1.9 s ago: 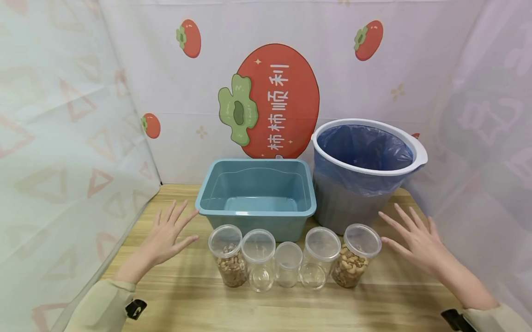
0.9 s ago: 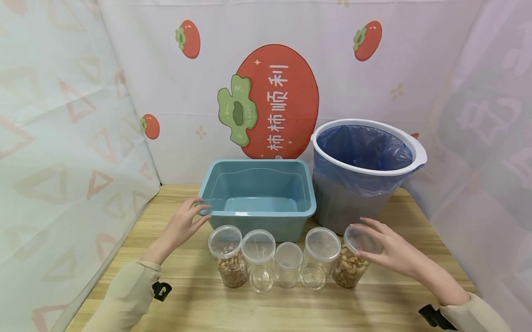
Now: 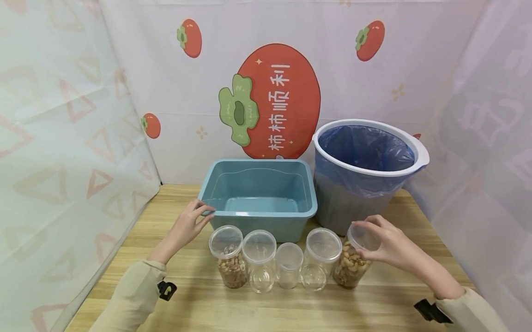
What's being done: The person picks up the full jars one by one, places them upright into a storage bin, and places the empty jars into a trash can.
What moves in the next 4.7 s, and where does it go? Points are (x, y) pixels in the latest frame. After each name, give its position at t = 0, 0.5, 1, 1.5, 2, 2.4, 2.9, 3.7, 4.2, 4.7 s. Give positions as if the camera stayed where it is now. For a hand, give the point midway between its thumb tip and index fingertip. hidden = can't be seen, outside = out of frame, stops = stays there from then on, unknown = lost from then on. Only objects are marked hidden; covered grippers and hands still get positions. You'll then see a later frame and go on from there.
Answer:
clear lidded jar of cashews: (356, 256) (365, 240) (372, 224) (363, 203) (332, 184) (310, 174) (292, 174) (287, 187) (288, 193) (288, 197)
right hand: (358, 239) (369, 222) (373, 203) (362, 177) (331, 155) (307, 146) (285, 151) (279, 171) (280, 179) (281, 187)

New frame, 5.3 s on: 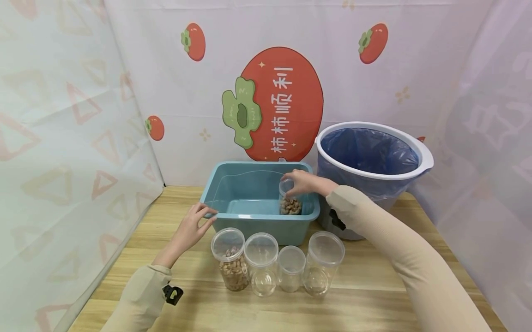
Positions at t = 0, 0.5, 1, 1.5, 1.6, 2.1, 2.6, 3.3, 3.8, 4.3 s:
clear lidded jar of nuts: (232, 261) (232, 261) (232, 261) (232, 261) (232, 261) (232, 261) (232, 261) (232, 262) (229, 248) (232, 231)
right hand: (283, 189) (280, 180) (266, 185) (248, 211) (245, 217) (231, 235) (220, 244) (218, 251) (217, 231) (222, 211)

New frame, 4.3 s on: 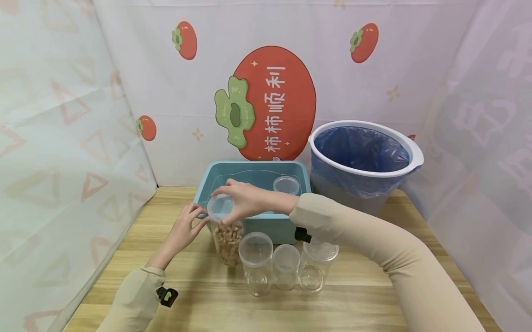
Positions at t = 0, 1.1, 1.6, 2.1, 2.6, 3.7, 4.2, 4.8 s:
clear lidded jar of nuts: (226, 231) (234, 187) (244, 173) (248, 180) (251, 189) (257, 201) stops
right hand: (215, 211) (225, 159) (234, 147) (237, 159) (240, 174) (246, 192) stops

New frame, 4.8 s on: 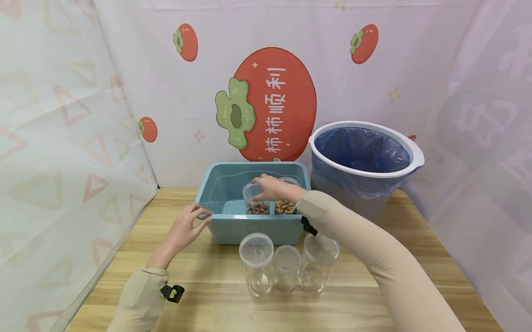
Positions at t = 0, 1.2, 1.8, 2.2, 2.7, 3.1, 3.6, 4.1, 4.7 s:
tall empty clear jar: (258, 266) (258, 266) (258, 266) (258, 266) (258, 265) (256, 261) (248, 238) (251, 204) (276, 155)
left hand: (210, 219) (240, 237) (258, 251) (263, 255) (264, 260) (262, 254) (250, 229) (242, 193) (258, 144)
right hand: (251, 193) (311, 177) (365, 175) (384, 180) (390, 179) stops

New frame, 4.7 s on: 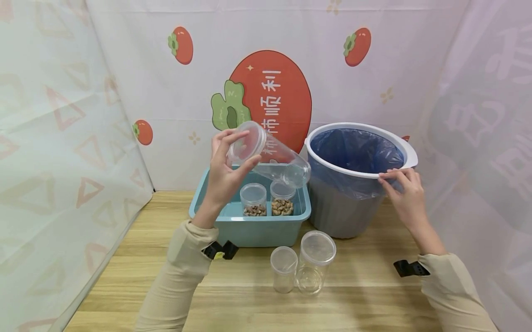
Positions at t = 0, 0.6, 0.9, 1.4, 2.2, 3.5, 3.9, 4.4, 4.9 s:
tall empty clear jar: (272, 157) (293, 127) (307, 123) (322, 133) (334, 150) hidden hidden hidden hidden
left hand: (254, 145) (275, 111) (294, 106) (321, 118) (334, 141) (315, 189) (308, 212) (294, 236) (292, 255)

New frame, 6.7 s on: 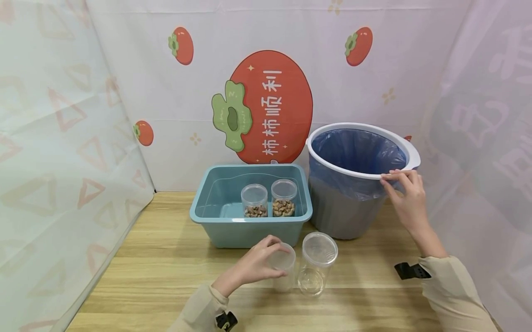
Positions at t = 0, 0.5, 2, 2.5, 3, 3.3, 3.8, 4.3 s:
small empty frosted jar: (283, 267) (276, 257) (270, 204) (281, 182) (291, 158) (297, 147) (312, 139) (318, 138)
left hand: (288, 266) (281, 255) (263, 203) (274, 178) (283, 152) (290, 138) (307, 130) (318, 131)

